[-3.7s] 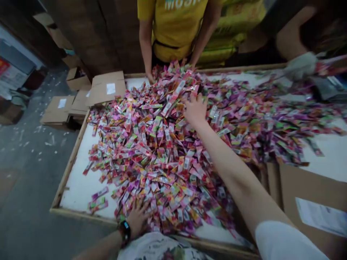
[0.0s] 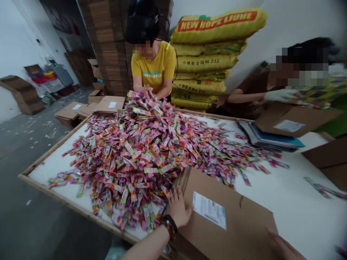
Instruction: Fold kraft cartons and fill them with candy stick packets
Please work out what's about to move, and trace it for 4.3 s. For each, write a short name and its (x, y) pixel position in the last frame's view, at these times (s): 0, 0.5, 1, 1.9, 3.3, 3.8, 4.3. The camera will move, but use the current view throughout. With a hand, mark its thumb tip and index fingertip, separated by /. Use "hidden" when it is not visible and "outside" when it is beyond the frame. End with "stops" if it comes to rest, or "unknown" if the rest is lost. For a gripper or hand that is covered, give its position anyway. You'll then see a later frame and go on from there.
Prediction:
kraft carton with white label: (228, 220) (222, 195) (99, 192) (76, 190) (36, 161) (79, 156) (85, 154)
left hand: (192, 205)/(177, 187) (180, 205)/(174, 187) (43, 169)/(49, 169) (64, 160)/(69, 155) (18, 161)/(28, 153) (61, 154)/(68, 156) (67, 153)/(73, 154)

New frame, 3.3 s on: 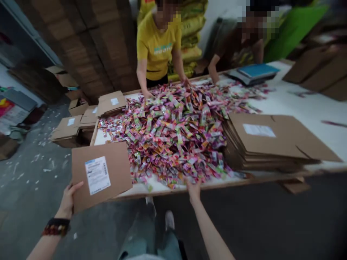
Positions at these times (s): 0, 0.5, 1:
kraft carton with white label: (102, 175) (116, 160) (119, 156)
left hand: (89, 180)/(87, 173) (106, 166)/(110, 166) (109, 164)/(112, 163)

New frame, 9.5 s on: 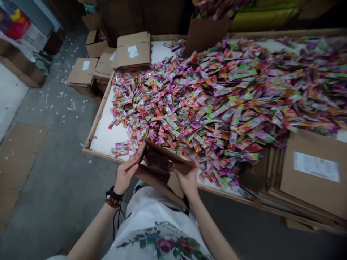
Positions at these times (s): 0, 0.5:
left hand: (137, 163)/(142, 162) (147, 152)/(142, 140)
right hand: (174, 169)/(187, 159) (168, 196)/(163, 166)

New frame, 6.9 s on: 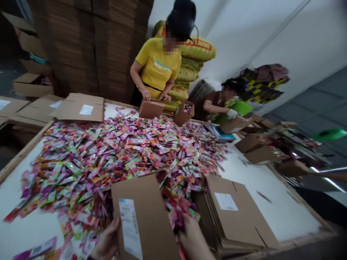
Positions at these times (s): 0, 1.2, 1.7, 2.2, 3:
kraft carton with white label: (144, 220) (226, 137) (226, 137) hidden hidden
kraft carton with white label: (239, 212) (239, 212) (246, 197) outside outside
left hand: (122, 218)/(125, 215) (231, 151)/(232, 153) (237, 209)/(215, 198) outside outside

